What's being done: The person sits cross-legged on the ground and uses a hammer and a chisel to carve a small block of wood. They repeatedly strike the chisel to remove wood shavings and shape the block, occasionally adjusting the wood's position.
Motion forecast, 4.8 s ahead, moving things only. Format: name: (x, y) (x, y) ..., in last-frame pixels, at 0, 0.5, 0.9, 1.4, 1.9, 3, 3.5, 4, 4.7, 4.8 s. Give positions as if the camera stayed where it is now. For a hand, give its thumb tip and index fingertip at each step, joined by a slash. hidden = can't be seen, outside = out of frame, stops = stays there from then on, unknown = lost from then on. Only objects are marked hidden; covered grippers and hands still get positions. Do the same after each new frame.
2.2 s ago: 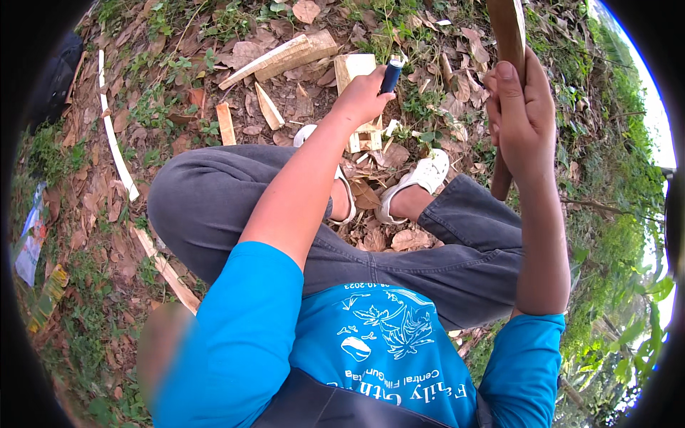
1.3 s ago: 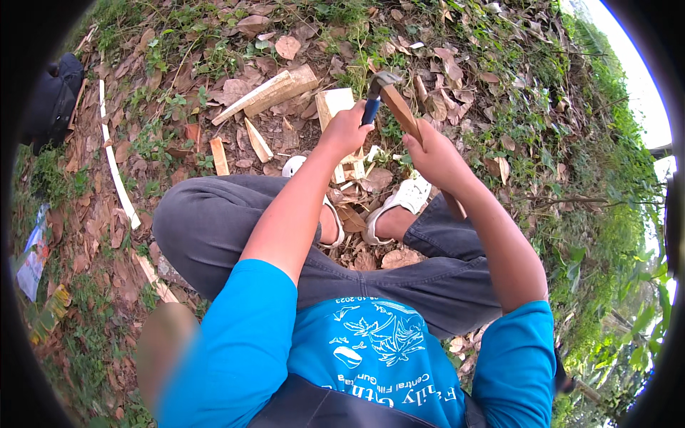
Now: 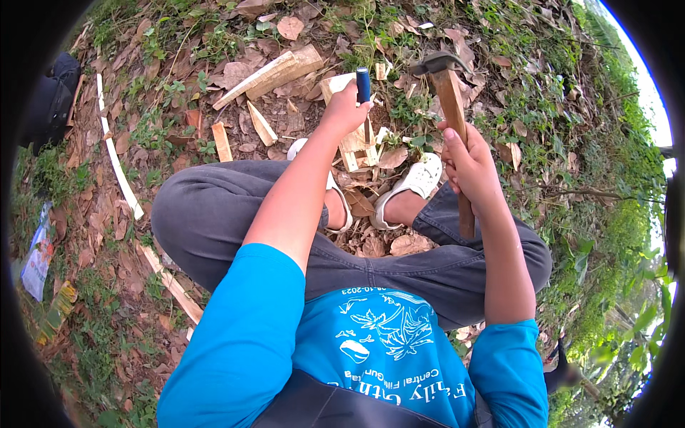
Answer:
claw hammer with wooden handle: (454, 123) (445, 145) (444, 155) (445, 154) (444, 152) (467, 92) (427, 128) (441, 92) (429, 126) (445, 104)
chisel with blue handle: (364, 96) (352, 100) (357, 94) (360, 98) (361, 98) (365, 105) (376, 105) (367, 108) stops
left hand: (370, 103)/(359, 86) (360, 94)/(350, 85) (369, 96)/(355, 80) (374, 100)/(360, 86) (372, 101)/(358, 84) (377, 109)/(364, 94) (383, 108)/(369, 93) (379, 112)/(366, 96) stops
right hand: (446, 130)/(440, 129) (439, 151)/(431, 149) (437, 160)/(430, 156) (437, 158)/(429, 154) (437, 157)/(429, 153) (445, 109)/(445, 107) (422, 116)/(428, 113) (433, 96)/(435, 104) (418, 124)/(424, 124) (433, 117)/(434, 117)

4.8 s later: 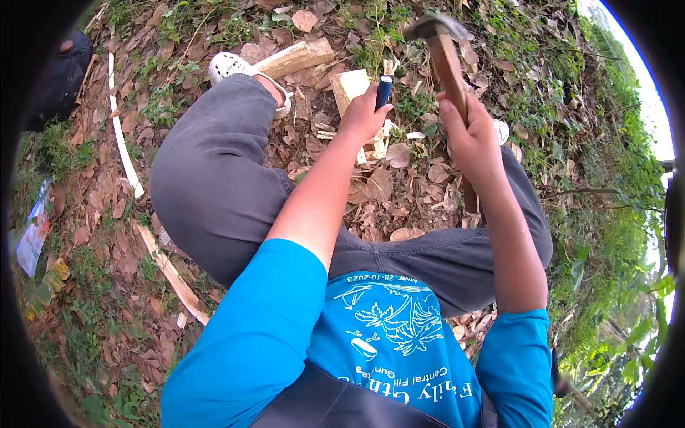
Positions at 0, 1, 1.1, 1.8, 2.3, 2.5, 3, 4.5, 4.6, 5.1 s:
claw hammer with wooden handle: (454, 91) (466, 135) (466, 136) (468, 144) (456, 126) (527, 89) (481, 91) (468, 142) (468, 144) (455, 147)
chisel with blue handle: (381, 102) (366, 105) (366, 102) (364, 97) (374, 107) (372, 107) (383, 110) (341, 90) (335, 101) (349, 97)
left hand: (392, 106)/(380, 91) (374, 107)/(366, 99) (377, 104)/(369, 96) (377, 99)/(366, 91) (385, 111)/(373, 98) (385, 111)/(373, 99) (394, 114)/(383, 101) (351, 88)/(341, 88) (342, 90)/(333, 91) (361, 95)/(348, 86)
right hand: (443, 102)/(442, 104) (458, 136)/(448, 135) (458, 136)/(448, 135) (462, 141)/(450, 138) (450, 129)/(440, 135) (513, 86)/(492, 68) (450, 117)/(450, 113) (461, 155)/(450, 156) (462, 158)/(451, 158) (452, 170)/(443, 164)

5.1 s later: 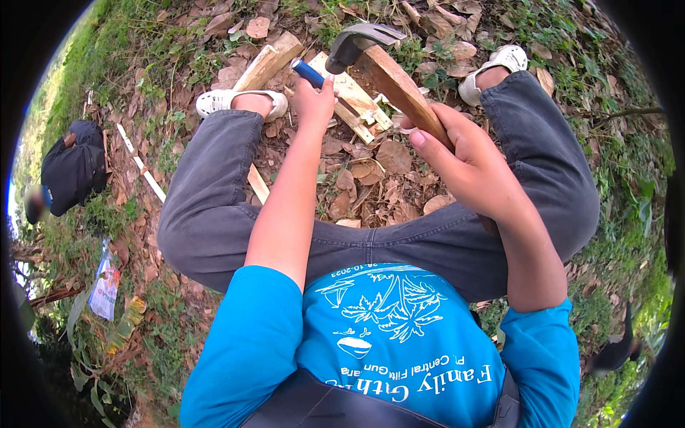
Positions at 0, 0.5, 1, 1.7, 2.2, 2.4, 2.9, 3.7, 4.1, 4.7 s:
claw hammer with wooden handle: (412, 105) (410, 96) (390, 111) (402, 4) (387, 92) (410, 86) (425, 98) (487, 86) (475, 80) (466, 78)
chisel with blue handle: (322, 85) (338, 88) (338, 93) (347, 93) (348, 95) (348, 87) (345, 110) (329, 87) (335, 80) (333, 75)
left hand: (332, 77)/(317, 74) (350, 84)/(332, 79) (352, 88)/(335, 86) (359, 90)/(344, 87) (361, 89)/(347, 87) (357, 84)/(341, 79) (353, 107)/(344, 104) (326, 64)/(328, 69) (337, 58)/(338, 65) (347, 58)/(344, 70)
right hand: (413, 137)/(410, 130) (403, 116)/(406, 109) (400, 134)/(407, 126) (366, 66)/(370, 47) (392, 111)/(399, 104) (409, 120)/(412, 114) (422, 128)/(416, 117) (477, 103)/(459, 95) (463, 105)/(447, 98) (456, 108)/(441, 102)

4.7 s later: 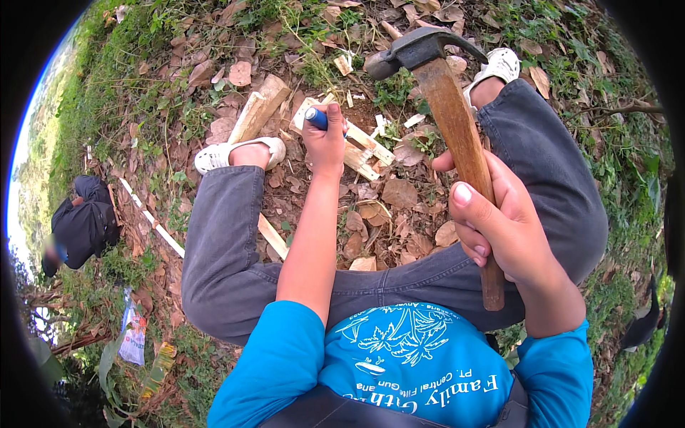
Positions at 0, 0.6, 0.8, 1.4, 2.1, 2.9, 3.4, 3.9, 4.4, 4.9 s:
claw hammer with wooden handle: (462, 139) (465, 148) (464, 153) (408, 154) (349, 124) (324, 94) (326, 91) (381, 124) (429, 129) (441, 134)
chisel with blue handle: (323, 124) (341, 135) (341, 136) (359, 128) (346, 129) (345, 126) (346, 126) (353, 126) (334, 124) (337, 127)
left hand: (334, 105)/(334, 116) (354, 119)/(356, 133) (357, 119)/(355, 134) (373, 116)/(366, 123) (360, 114)/(355, 125) (358, 115)/(353, 126) (355, 111)/(355, 121) (364, 115)/(363, 126) (342, 104)/(348, 118) (346, 106)/(347, 122)
right hand: (454, 185)/(438, 166) (450, 180)/(438, 161) (446, 178)/(435, 160) (412, 179)/(417, 165) (344, 182)/(349, 154) (317, 154)/(334, 132) (326, 148)/(334, 124) (389, 143)/(398, 136) (428, 159)/(426, 149) (442, 165)/(440, 159)

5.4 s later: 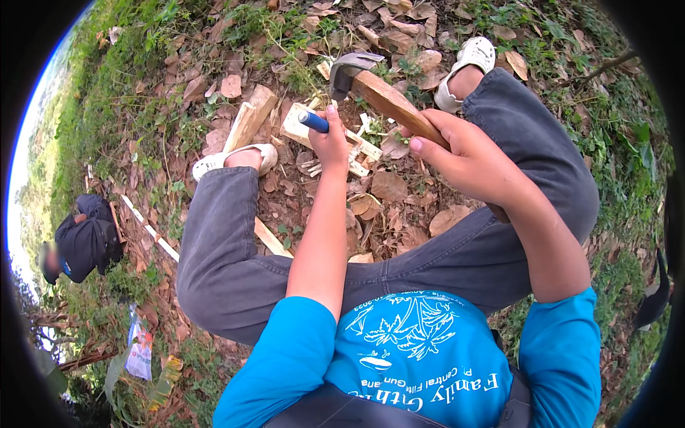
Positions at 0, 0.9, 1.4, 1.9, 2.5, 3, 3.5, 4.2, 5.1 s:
claw hammer with wooden handle: (409, 118) (405, 122) (382, 32) (343, 63) (346, 94) (306, 57) (345, 108) (320, 102) (482, 62)
chisel with blue handle: (323, 127) (327, 128) (344, 117) (340, 118) (334, 122) (332, 123) (336, 119) (336, 116) (318, 125)
left hand: (328, 107)/(335, 122) (332, 107)/(338, 122) (356, 101)/(352, 113) (350, 104)/(349, 113) (341, 105)/(344, 116) (335, 109)/(342, 117) (344, 107)/(348, 111) (349, 99)/(346, 101) (325, 110)/(327, 121)
right hand: (413, 145)/(407, 137) (411, 148)/(410, 143) (354, 75)/(349, 54) (343, 103)/(350, 91) (363, 120)/(370, 108) (317, 105)/(323, 85) (355, 126)/(369, 118) (328, 124)/(339, 115) (484, 103)/(467, 103)

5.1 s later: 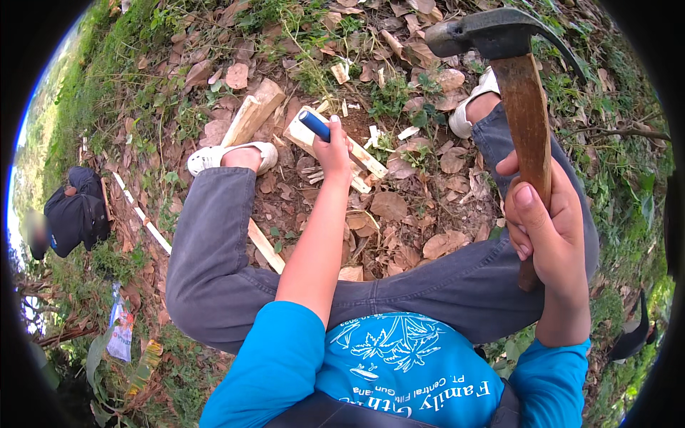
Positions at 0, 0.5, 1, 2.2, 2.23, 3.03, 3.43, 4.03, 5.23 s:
claw hammer with wooden handle: (529, 128) (534, 145) (528, 148) (522, 150) (522, 150) (448, 127) (437, 108) (465, 79) (474, 69)
chisel with blue handle: (325, 133) (335, 124) (339, 124) (345, 123) (345, 123) (361, 121) (349, 125) (363, 123) (370, 118)
left hand: (335, 117)/(336, 130) (346, 105)/(344, 118) (353, 108)/(351, 122) (364, 108)/(360, 126) (365, 109)/(359, 125) (379, 111)/(370, 128) (367, 114)/(358, 132) (381, 113)/(374, 128) (384, 111)/(378, 122)
right hand: (521, 180)/(499, 164) (530, 193)/(504, 177) (524, 193)/(498, 178) (516, 199)/(495, 181) (515, 199)/(495, 181) (454, 186)/(451, 138) (430, 142)/(437, 120) (430, 149)/(426, 114) (427, 139)/(425, 110)

